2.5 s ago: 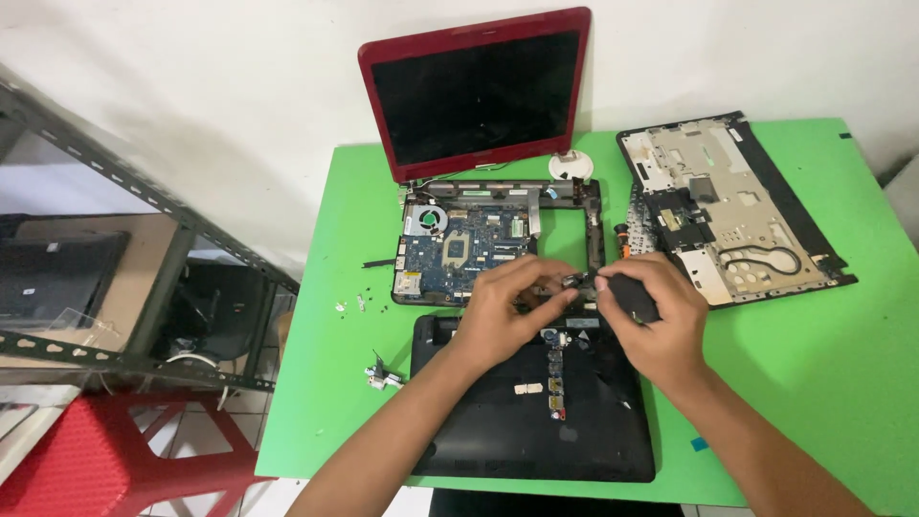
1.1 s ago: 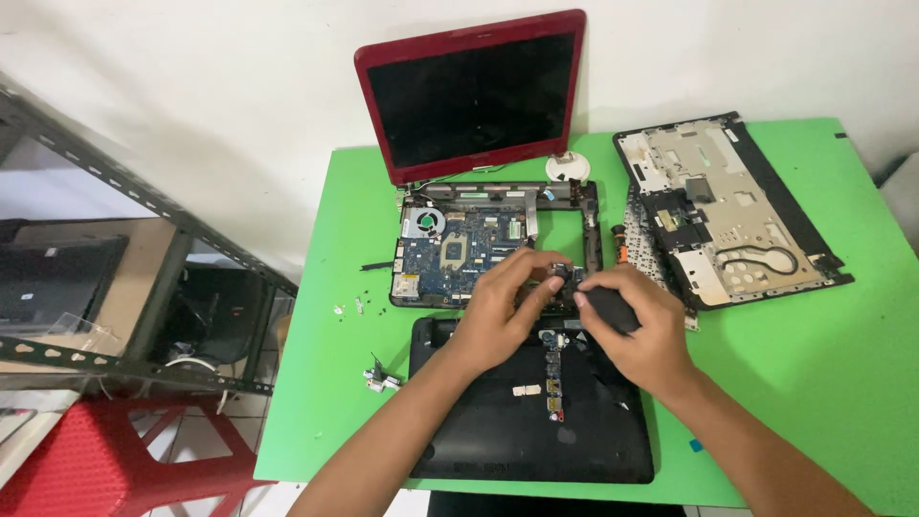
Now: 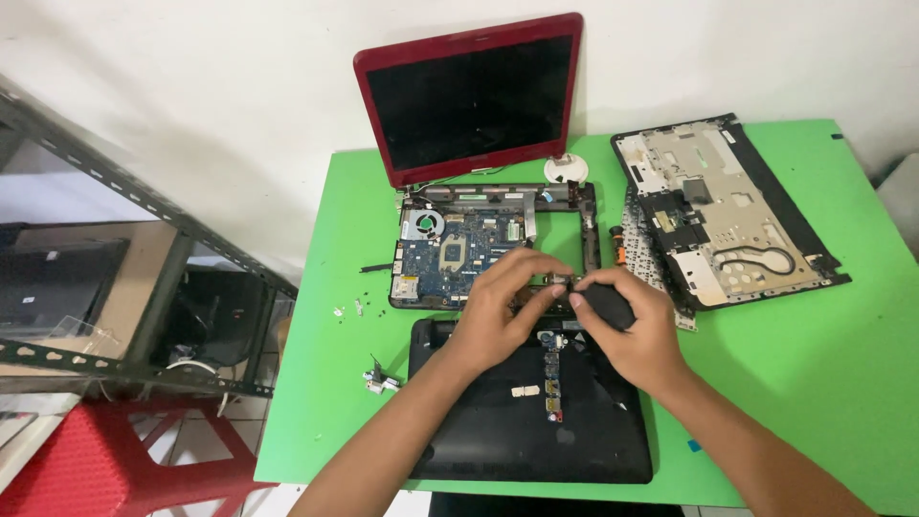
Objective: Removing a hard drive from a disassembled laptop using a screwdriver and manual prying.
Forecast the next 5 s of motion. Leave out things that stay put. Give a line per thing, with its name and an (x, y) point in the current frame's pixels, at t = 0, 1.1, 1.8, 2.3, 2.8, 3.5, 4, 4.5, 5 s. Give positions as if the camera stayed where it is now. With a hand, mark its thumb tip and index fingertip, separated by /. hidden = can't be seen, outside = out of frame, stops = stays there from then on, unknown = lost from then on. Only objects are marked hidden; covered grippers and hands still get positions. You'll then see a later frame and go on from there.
black sponge-like block: (607, 306) (603, 309) (600, 305) (594, 311) (606, 302) (603, 305) (619, 291) (625, 289) (630, 287)
right hand: (574, 298)/(578, 288) (577, 295)/(574, 284) (575, 292)/(573, 284) (568, 304)/(566, 288) (580, 296)/(579, 284) (574, 298)/(576, 286) (590, 278)/(593, 271) (593, 276)/(599, 272) (600, 273)/(605, 271)

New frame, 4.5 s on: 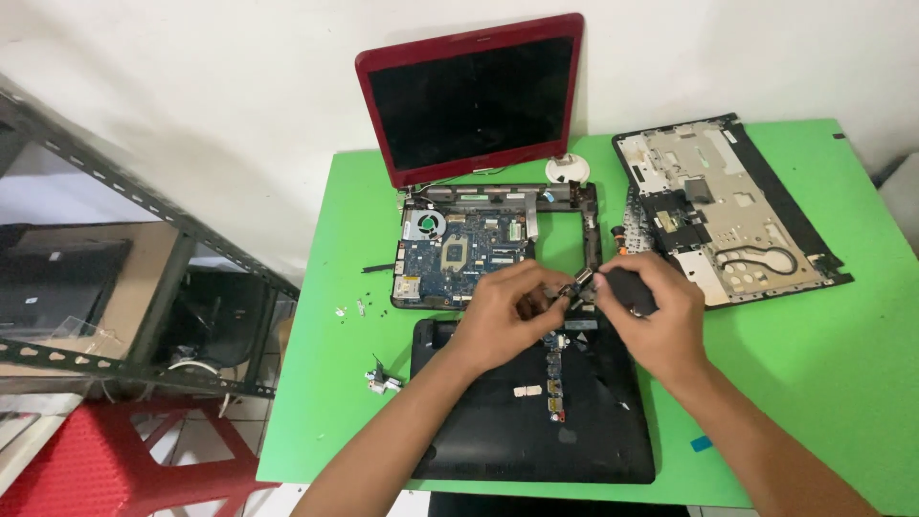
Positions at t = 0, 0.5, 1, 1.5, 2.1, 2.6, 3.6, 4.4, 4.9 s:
black sponge-like block: (629, 290) (634, 288) (637, 287) (620, 293) (602, 303) (605, 303) (619, 297) (624, 295) (602, 310)
right hand: (597, 278)/(603, 273) (603, 274)/(609, 272) (606, 273)/(607, 269) (595, 276)/(597, 267) (578, 293)/(577, 268) (586, 289)/(579, 269) (591, 279)/(592, 273) (598, 278)/(597, 270) (576, 298)/(573, 284)

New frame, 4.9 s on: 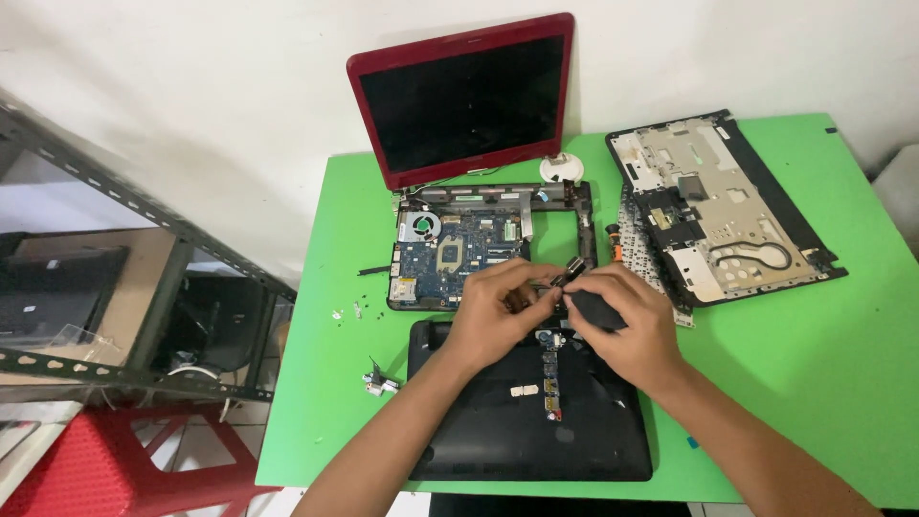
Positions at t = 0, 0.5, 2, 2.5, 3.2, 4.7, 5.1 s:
black sponge-like block: (596, 309) (628, 289) (619, 297) (625, 291) (609, 301) (632, 287) (622, 293)
right hand: (570, 298)/(566, 283) (600, 272)/(600, 267) (591, 277)/(592, 272) (598, 273)/(599, 268) (582, 285)/(581, 278) (605, 271)/(605, 269) (597, 277)/(597, 276)

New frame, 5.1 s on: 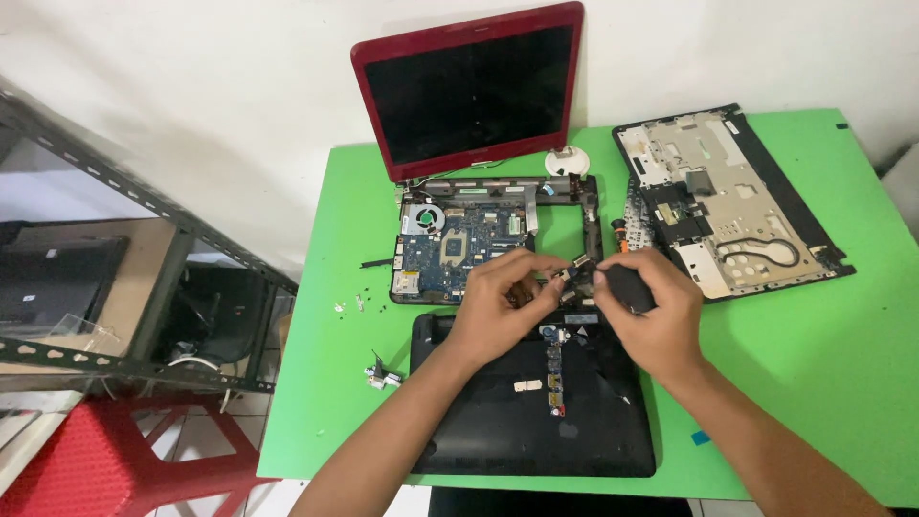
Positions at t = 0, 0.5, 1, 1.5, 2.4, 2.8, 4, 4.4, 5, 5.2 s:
black sponge-like block: (629, 289) (614, 300) (619, 298) (636, 286) (619, 296) (620, 295) (590, 322) (647, 274) (656, 261) (654, 260)
small connector board with cable: (573, 269) (574, 270) (576, 270) (580, 273) (578, 273) (579, 274) (532, 268) (551, 308) (586, 381) (584, 371)
left hand: (561, 277)/(568, 259) (566, 282)/(570, 262) (567, 284)/(571, 262) (566, 287)/(571, 266) (566, 290)/(571, 268) (565, 288)/(573, 266) (500, 249)/(533, 261) (563, 333)/(580, 356) (584, 362)/(590, 356) (570, 307)/(573, 309)
right hand: (604, 273)/(604, 271) (586, 283)/(586, 274) (591, 278)/(588, 270) (609, 268)/(607, 262) (588, 279)/(588, 273) (592, 276)/(593, 272) (574, 326)/(555, 309) (613, 266)/(609, 257) (627, 249)/(624, 250) (624, 250)/(621, 253)

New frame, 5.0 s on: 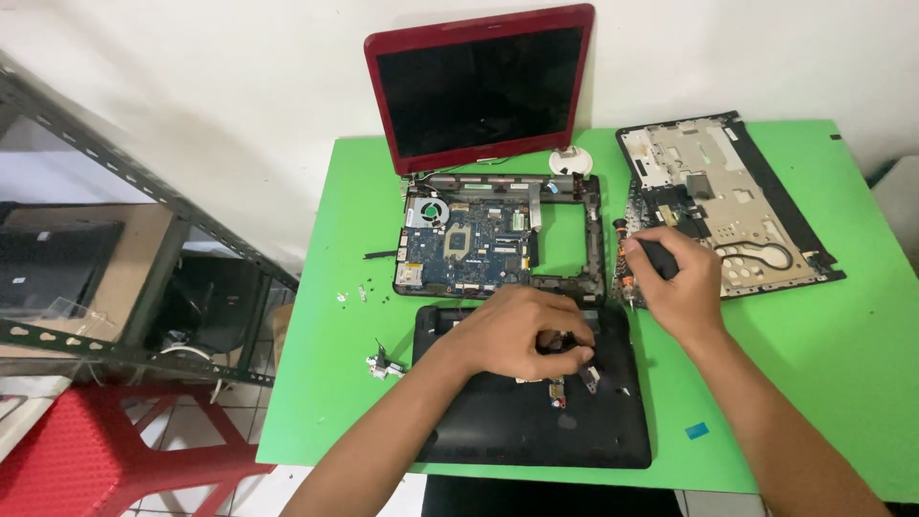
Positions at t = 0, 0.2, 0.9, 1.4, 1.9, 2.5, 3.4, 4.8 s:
black sponge-like block: (658, 258) (656, 258) (644, 265) (635, 266) (634, 269) (630, 273) (643, 269) (586, 306)
narrow blue USB port board: (556, 385) (566, 366) (561, 356) stops
left hand: (588, 353)/(593, 347) (575, 299)/(578, 302) (544, 222)/(515, 206) (533, 221)/(510, 209) (535, 210)/(506, 191) (508, 201)/(500, 200) (457, 220)/(442, 223) (376, 265)/(382, 254)
right hand: (630, 246)/(627, 247) (627, 247)/(624, 249) (617, 250)/(616, 251) (608, 253)/(611, 254) (602, 254)/(601, 258) (601, 257)/(598, 257) (616, 258)/(614, 248) (557, 298)/(559, 298)

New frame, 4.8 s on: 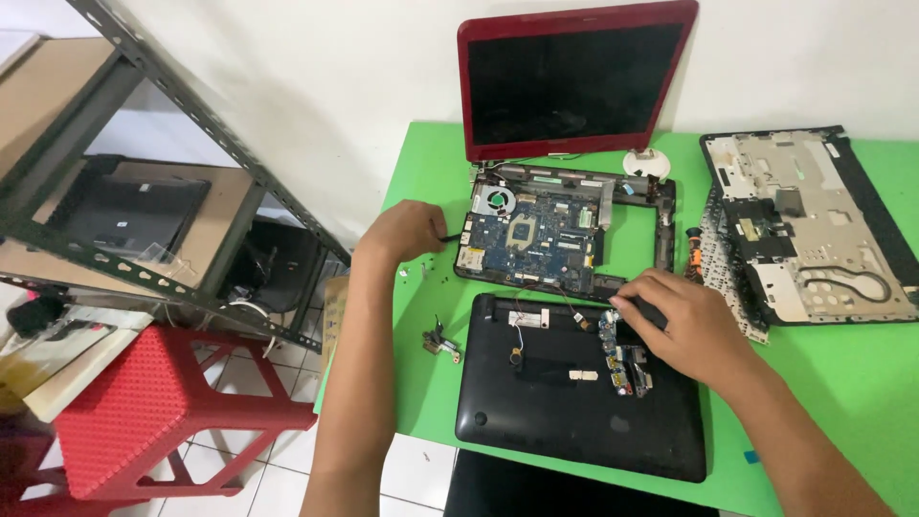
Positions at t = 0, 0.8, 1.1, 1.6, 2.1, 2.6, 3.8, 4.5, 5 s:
black sponge-like block: (648, 312) (720, 255) (675, 272) (700, 260) (678, 264) (673, 262) (665, 267) (680, 256) (679, 257)
thin black strip: (449, 238) (635, 242) (630, 257) (640, 255) (633, 256) (636, 253) (638, 251) (637, 261) (645, 260)
left hand: (436, 247)/(443, 237) (627, 255)/(630, 234) (627, 269)/(626, 255) (624, 263)/(639, 251) (620, 267)/(627, 256) (622, 265)/(621, 261) (624, 264)/(620, 273) (622, 269)/(639, 273) (620, 272)/(640, 275)
right hand: (618, 300)/(620, 301) (692, 246)/(717, 217) (647, 261)/(647, 247) (684, 246)/(684, 224) (661, 256)/(667, 239) (656, 256)/(657, 242) (656, 259)/(650, 242) (664, 257)/(644, 249) (676, 247)/(660, 242)

